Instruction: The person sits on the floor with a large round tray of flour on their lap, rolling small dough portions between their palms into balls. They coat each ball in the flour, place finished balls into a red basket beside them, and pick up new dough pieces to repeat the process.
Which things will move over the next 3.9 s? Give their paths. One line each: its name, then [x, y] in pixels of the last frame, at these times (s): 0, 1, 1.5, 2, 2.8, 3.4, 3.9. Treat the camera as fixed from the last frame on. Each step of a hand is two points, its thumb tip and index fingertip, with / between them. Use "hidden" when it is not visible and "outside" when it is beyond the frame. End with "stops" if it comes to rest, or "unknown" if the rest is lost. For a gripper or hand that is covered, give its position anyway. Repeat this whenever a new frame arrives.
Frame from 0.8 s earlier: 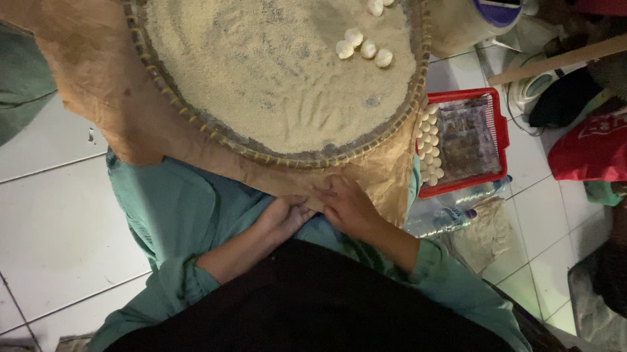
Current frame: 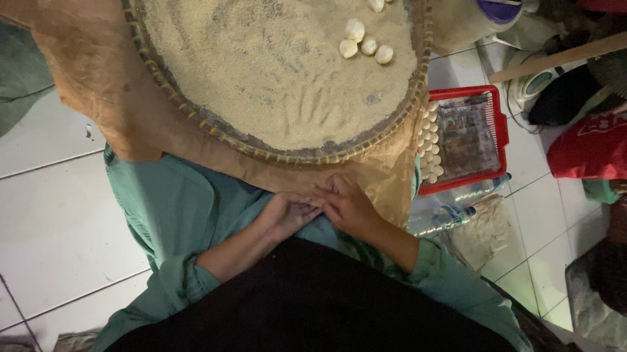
left hand: [308, 197]/[320, 192] [305, 193]/[316, 191] [295, 189]/[303, 184] [291, 190]/[297, 186] [286, 187]/[290, 182] [222, 163]/[218, 145] [198, 160]/[166, 135]
right hand: [323, 206]/[309, 188] [359, 150]/[357, 152] [365, 121]/[363, 130] [368, 124]/[366, 123] [378, 128]/[374, 128] [343, 123]/[343, 118] [318, 111]/[322, 84]

